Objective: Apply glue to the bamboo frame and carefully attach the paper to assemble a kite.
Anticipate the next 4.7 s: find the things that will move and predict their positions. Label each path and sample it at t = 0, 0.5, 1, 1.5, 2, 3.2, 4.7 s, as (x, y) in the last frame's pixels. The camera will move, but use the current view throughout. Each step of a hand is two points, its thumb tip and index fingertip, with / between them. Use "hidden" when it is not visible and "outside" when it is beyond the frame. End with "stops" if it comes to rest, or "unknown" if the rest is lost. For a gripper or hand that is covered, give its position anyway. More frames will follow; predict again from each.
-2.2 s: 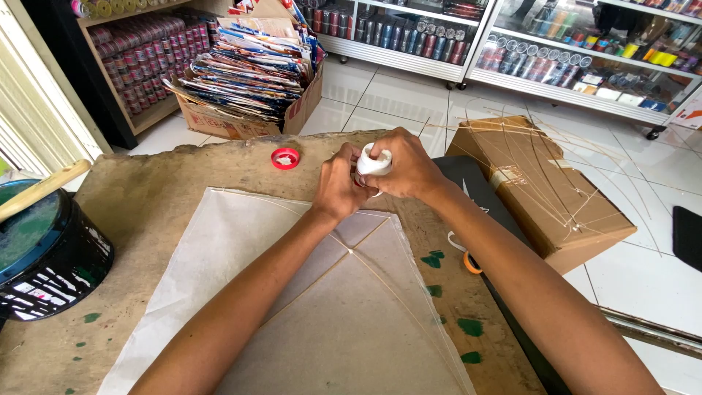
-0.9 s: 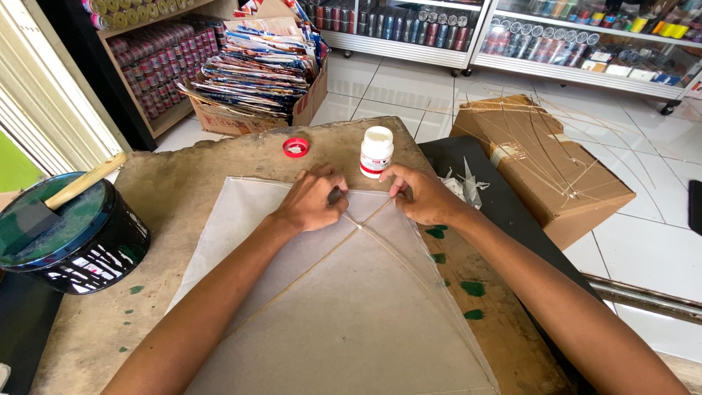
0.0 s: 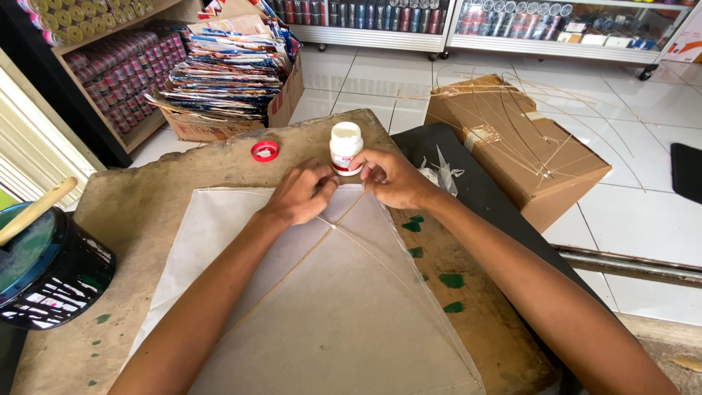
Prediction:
white paper kite with bamboo frame: (296, 280) (297, 278) (296, 274) (273, 286) (275, 296) (265, 291) (241, 277)
left hand: (334, 184)/(332, 186) (322, 176)/(315, 190) (313, 173)/(307, 189) (266, 179)/(253, 190) (318, 173)/(303, 185) (289, 176)/(276, 190) (353, 251)/(351, 247)
right hand: (368, 186)/(351, 170) (362, 189)/(350, 167) (362, 184)/(352, 156) (359, 186)/(350, 162) (360, 197)/(348, 170) (314, 182)/(303, 158) (398, 245)/(387, 238)

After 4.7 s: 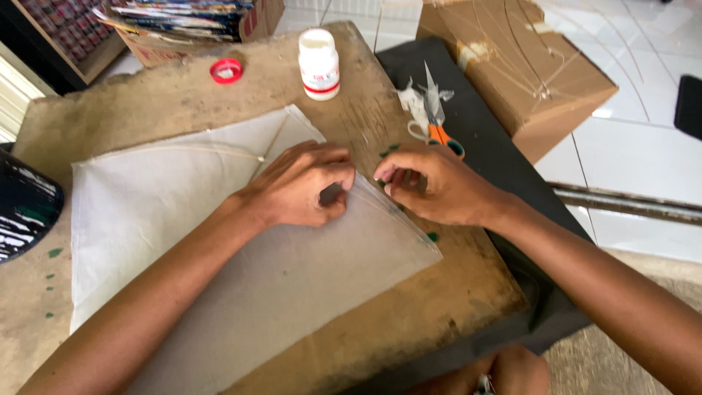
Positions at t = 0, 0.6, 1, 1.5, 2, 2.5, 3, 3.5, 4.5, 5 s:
white paper kite with bamboo frame: (217, 225) (212, 215) (211, 215) (216, 210) stops
left hand: (342, 196)/(339, 191) (342, 202)/(350, 195) (345, 210)/(359, 201) (332, 195)/(355, 185) (334, 197)/(358, 182) stops
right hand: (392, 190)/(379, 181) (389, 190)/(375, 177) (398, 202)/(384, 200) (393, 187)/(369, 179) (390, 182)/(365, 178) (391, 182)/(366, 178) (394, 183)/(367, 182) (396, 182)/(368, 186) (418, 200)/(397, 219) (434, 213)/(407, 231)

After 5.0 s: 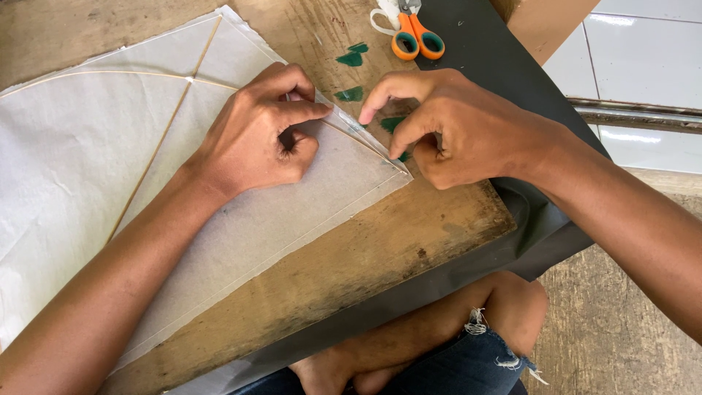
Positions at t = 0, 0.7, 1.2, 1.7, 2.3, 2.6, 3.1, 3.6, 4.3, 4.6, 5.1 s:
left hand: (295, 130)/(334, 111) (300, 132)/(336, 116) (300, 134)/(335, 117) (301, 130)/(335, 115) (298, 131)/(333, 115) (298, 129)/(332, 116) (300, 133)/(332, 111) (314, 139)/(332, 120) (316, 136)/(349, 121) stops
right hand: (425, 139)/(393, 165) (403, 122)/(343, 110) (388, 122)/(344, 118) (384, 127)/(368, 137) (413, 135)/(379, 156) (421, 133)/(404, 166) (411, 116)/(377, 117) (428, 120)/(379, 132) (430, 127)/(376, 142) (429, 138)/(392, 159) (438, 130)/(375, 135)

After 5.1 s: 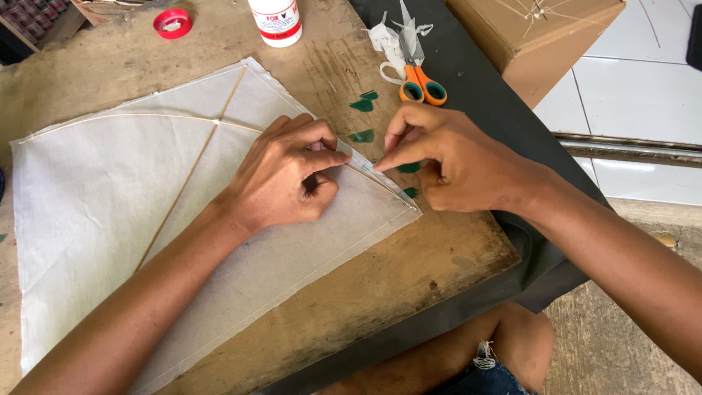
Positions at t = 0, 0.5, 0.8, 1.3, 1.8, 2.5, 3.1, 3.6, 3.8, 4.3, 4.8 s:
white glue jar with red label: (276, 16) (276, 16) (276, 16) (276, 16) (276, 16) (257, 8) (266, 20) stops
white paper kite with bamboo frame: (180, 194) (180, 196) (179, 197) (178, 197) (179, 198) (173, 225) stops
left hand: (318, 172)/(349, 160) (319, 174)/(350, 159) (319, 173)/(349, 160) (318, 175)/(348, 162) (317, 171)/(337, 156) (279, 151)/(290, 138) (275, 145)/(265, 117) stops
right hand: (429, 168)/(373, 172) (422, 171)/(366, 170) (421, 167)/(381, 179) (425, 172)/(405, 200) (422, 164)/(389, 164) (269, 35)/outside (269, 38)/(276, 6) (268, 39)/(277, 3) (270, 39)/(278, 0) (270, 37)/outside (270, 36)/outside

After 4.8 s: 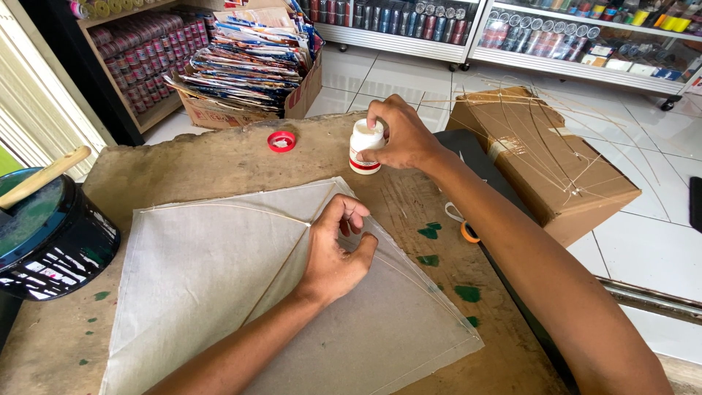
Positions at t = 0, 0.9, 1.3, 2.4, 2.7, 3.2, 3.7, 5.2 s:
white paper kite with bamboo frame: (273, 287) (276, 262) (291, 258) (288, 264) (291, 261) (291, 260) (288, 262) (266, 269)
left hand: (366, 236)/(365, 216) (398, 275)/(419, 267) (403, 267)/(418, 267) (405, 283)/(433, 276) (405, 286)/(434, 278) (400, 283)/(432, 278) (403, 285)/(434, 278) (398, 296)/(429, 284)
right hand: (364, 157)/(373, 128) (463, 275)/(442, 255) (484, 310)/(453, 295) (499, 308)/(455, 297) (499, 311)/(458, 301) (499, 313)/(465, 314) (502, 314)/(456, 301) (499, 314)/(463, 319)

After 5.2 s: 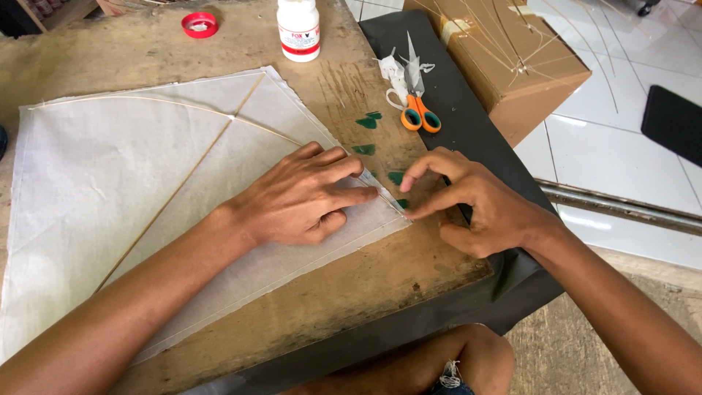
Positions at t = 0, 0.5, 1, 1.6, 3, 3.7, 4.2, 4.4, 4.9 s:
white paper kite with bamboo frame: (184, 184) (177, 192) (187, 195) (192, 203) (207, 258) (224, 260) (207, 251) (201, 244) (193, 243)
left hand: (341, 208)/(374, 195) (339, 202)/(358, 200) (309, 160)/(311, 157) (288, 154)/(286, 158) (296, 176)/(294, 177) (273, 168)/(266, 169) (251, 171)/(243, 172) (243, 163)/(237, 163) (318, 138)/(317, 135)
right hand: (443, 219)/(405, 226) (443, 218)/(403, 213) (443, 221)/(415, 200) (429, 209)/(396, 180) (366, 130)/(334, 94) (323, 127)/(305, 102) (354, 135)/(342, 113) (361, 131)/(347, 108) (365, 127)/(346, 100)

